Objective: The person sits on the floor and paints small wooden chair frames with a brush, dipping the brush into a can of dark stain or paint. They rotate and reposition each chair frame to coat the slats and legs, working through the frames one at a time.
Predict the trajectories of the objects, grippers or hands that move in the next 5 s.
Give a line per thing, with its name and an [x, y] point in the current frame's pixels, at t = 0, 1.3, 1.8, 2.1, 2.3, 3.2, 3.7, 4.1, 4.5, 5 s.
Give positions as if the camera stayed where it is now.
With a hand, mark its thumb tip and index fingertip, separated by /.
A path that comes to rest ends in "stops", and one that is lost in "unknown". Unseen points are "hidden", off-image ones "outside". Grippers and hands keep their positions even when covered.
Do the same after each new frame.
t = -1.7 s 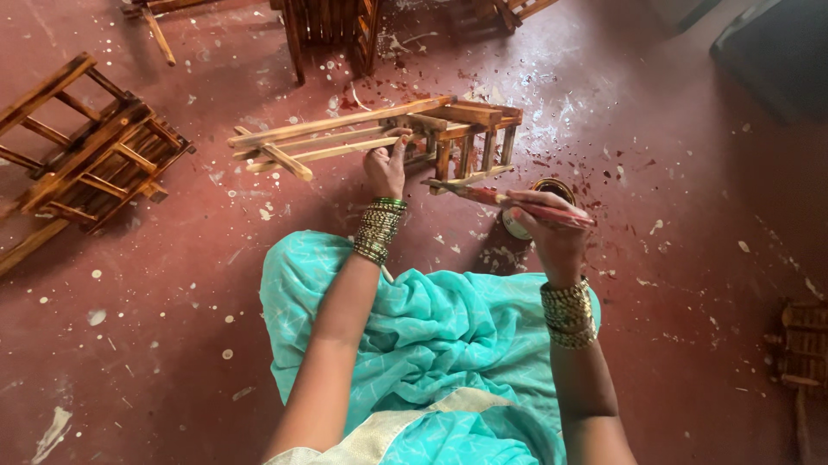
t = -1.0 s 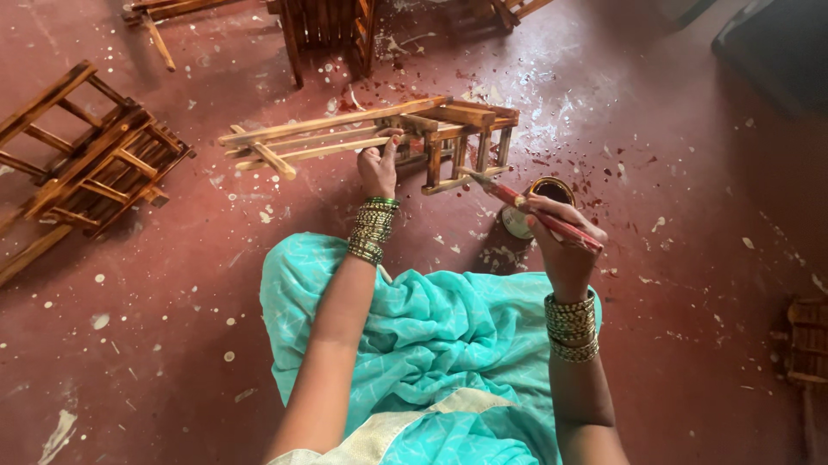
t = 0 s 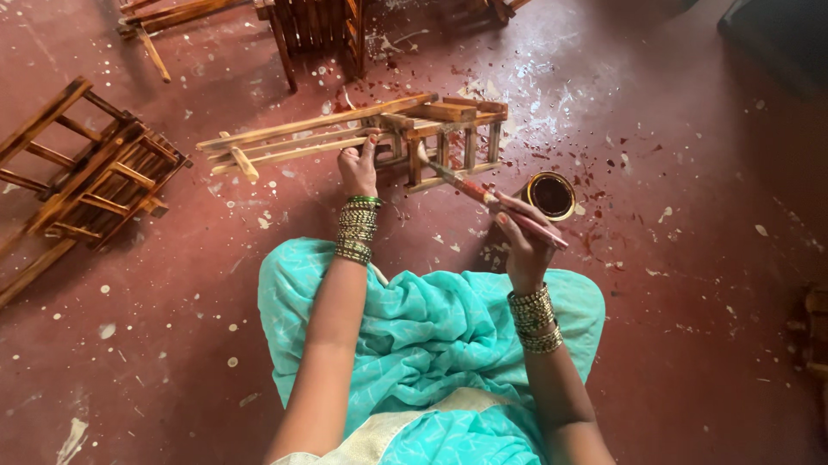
red-handled paintbrush: [489, 199] [459, 202] [487, 179] [520, 183] [527, 190] [498, 212] [488, 235] [484, 251] [473, 244] [466, 246]
left hand: [374, 123]/[367, 150] [381, 126]/[369, 161] [390, 128]/[390, 129] [394, 131]/[396, 128] [394, 135]/[397, 133] [394, 138]/[396, 138] [393, 137]/[395, 136] [386, 130]/[374, 147] [381, 128]/[358, 161] [376, 127]/[358, 160]
right hand: [503, 215]/[506, 197] [462, 232]/[454, 213] [486, 187]/[488, 173] [526, 187]/[529, 179] [533, 186]/[534, 182] [497, 225]/[499, 207] [488, 255]/[489, 240] [482, 270]/[482, 257] [480, 273]/[474, 259] [478, 285]/[467, 262]

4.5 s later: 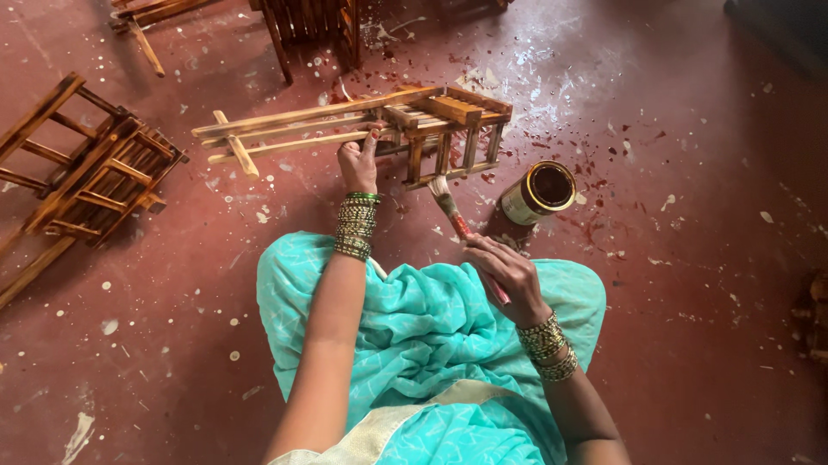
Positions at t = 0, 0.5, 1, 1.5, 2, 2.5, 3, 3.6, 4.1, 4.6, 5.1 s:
small wooden cart-like chair frame: [392, 127] [390, 127] [388, 126] [383, 125] [377, 127] [374, 129] [365, 130] [359, 132] [361, 132] stops
red-handled paintbrush: [467, 236] [460, 238] [450, 242] [576, 207] [555, 183] [584, 194] [603, 213] [594, 221] [544, 180] [457, 147] [454, 151]
left hand: [377, 120]/[355, 153] [372, 119]/[355, 152] [369, 120]/[352, 154] [363, 116]/[343, 154] [353, 124]/[352, 130] [350, 119]/[338, 150] [337, 120]/[341, 144] [325, 127]/[330, 142] [329, 122]/[336, 135] [335, 125]/[335, 160] [335, 114]/[332, 157]
right hand: [474, 265]/[467, 251] [472, 277]/[461, 254] [463, 279]/[453, 260] [570, 216]/[577, 204] [536, 173]/[544, 167] [580, 181]/[585, 176] [617, 212]/[622, 211] [607, 219]/[614, 216] [560, 200]/[566, 188] [468, 162]/[469, 147] [462, 165]/[463, 149]

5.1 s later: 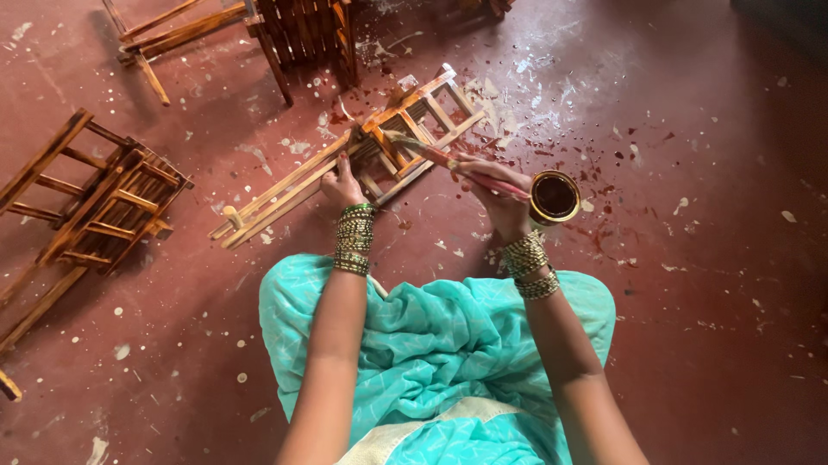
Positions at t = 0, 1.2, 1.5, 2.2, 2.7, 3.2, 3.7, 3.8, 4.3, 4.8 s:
small wooden cart-like chair frame: [370, 146] [373, 145] [369, 144] [360, 152] stops
red-handled paintbrush: [455, 164] [482, 139] [517, 152] [453, 186] [441, 180] [444, 176] [435, 178] [437, 173] [434, 171] [426, 172]
left hand: [338, 131]/[336, 174] [340, 131]/[334, 176] [337, 132]/[340, 163] [326, 141]/[331, 144] [320, 142]/[328, 144] [320, 142]/[328, 148] [319, 141]/[329, 146] stops
right hand: [464, 178]/[464, 162] [481, 143]/[488, 123] [515, 160]/[529, 145] [486, 182]/[468, 166] [473, 177]/[455, 164] [476, 182]/[460, 162] [469, 177]/[451, 160] [472, 178]/[453, 157] [469, 180]/[458, 166] [457, 182]/[439, 158]

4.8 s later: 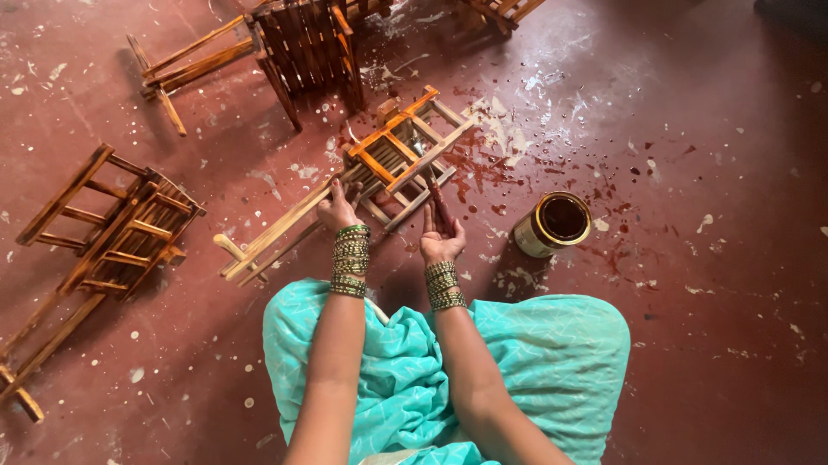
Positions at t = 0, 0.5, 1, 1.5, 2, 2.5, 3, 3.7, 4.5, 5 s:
small wooden cart-like chair frame: [364, 172] [366, 172] [378, 175] [371, 170] [379, 141] [379, 147] [358, 167] [358, 171] [351, 178] [348, 180]
red-handled paintbrush: [435, 192] [432, 191] [438, 194] [464, 197] [454, 182] [453, 177] [409, 181] [403, 174] [436, 155] [413, 144]
left hand: [330, 161]/[340, 163] [332, 160]/[342, 165] [346, 163]/[350, 171] [334, 147]/[345, 150] [351, 93]/[347, 125] [351, 108]/[345, 113] [318, 146]/[320, 161] [315, 155]/[330, 168] [308, 165]/[316, 158] [307, 168]/[316, 168]
right hand: [466, 201]/[448, 178] [464, 202]/[454, 187] [466, 212]/[447, 186] [476, 199]/[471, 179] [460, 187]/[468, 165] [458, 182]/[466, 161] [406, 191]/[411, 163] [401, 195]/[398, 168] [467, 147]/[452, 133] [430, 121]/[414, 112]

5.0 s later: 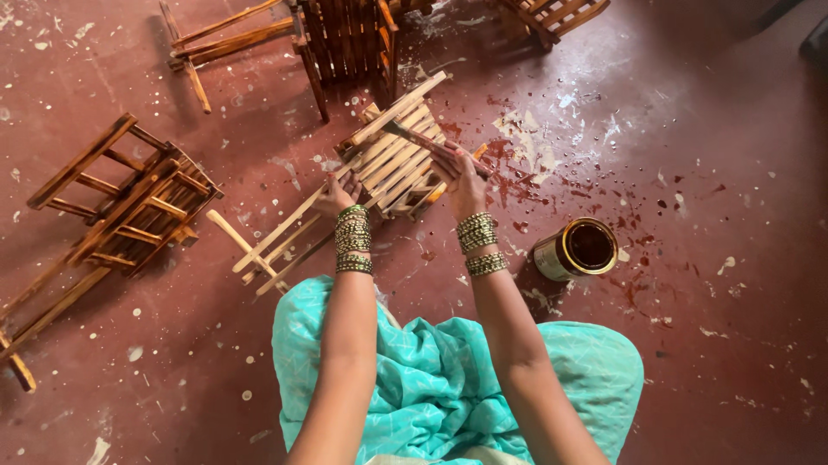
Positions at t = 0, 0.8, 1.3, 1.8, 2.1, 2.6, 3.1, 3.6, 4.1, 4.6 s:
small wooden cart-like chair frame: [364, 176] [365, 176] [365, 175] [365, 173] [366, 172] [396, 173] [379, 167] [366, 167] stops
red-handled paintbrush: [437, 150] [419, 157] [422, 151] [414, 168] [410, 176] [617, 223] [631, 280] [599, 247] [588, 260] [663, 262]
left hand: [323, 159]/[332, 160] [327, 161]/[334, 160] [329, 161]/[333, 160] [326, 157]/[332, 155] [329, 157]/[333, 161] [357, 145]/[367, 159] [353, 145]/[364, 159] [337, 150]/[345, 154] [343, 146]/[346, 172] [346, 138]/[347, 153]
right hand: [458, 129]/[443, 117] [410, 150]/[411, 126] [415, 147]/[421, 124] [406, 162]/[405, 142] [403, 175]/[401, 154] [639, 242]/[636, 223] [652, 291]/[644, 278] [596, 237]/[593, 234] [580, 252]/[582, 243] [708, 289]/[691, 266]

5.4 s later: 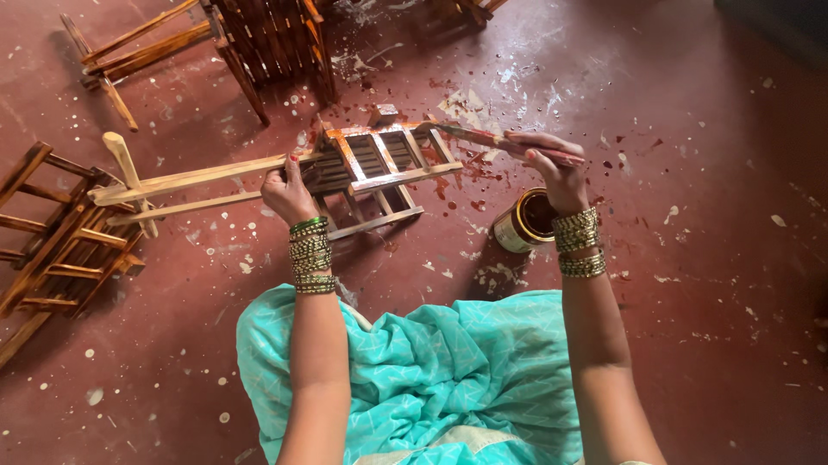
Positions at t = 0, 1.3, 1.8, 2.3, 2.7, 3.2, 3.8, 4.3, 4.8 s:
small wooden cart-like chair frame: [323, 174] [300, 183] [301, 183] [300, 185] [300, 183] [299, 183] [297, 184] [297, 185] [301, 179]
red-handled paintbrush: [505, 143] [404, 163] [381, 142] [380, 143] [374, 158] [372, 154] [397, 134] [394, 142] [378, 150]
left hand: [289, 144]/[294, 164] [248, 167]/[271, 173] [248, 171]/[267, 173] [245, 174]/[263, 176] [245, 175]/[266, 178] [246, 174]/[267, 178] [242, 172]/[259, 177] [240, 173]/[261, 180] [252, 170]/[267, 174]
right hand: [528, 150]/[517, 136] [413, 192]/[404, 169] [373, 155]/[363, 128] [376, 153]/[369, 128] [382, 181]/[362, 159] [375, 179]/[357, 154] [388, 144]/[382, 119] [388, 154]/[383, 128] [373, 165]/[365, 141]

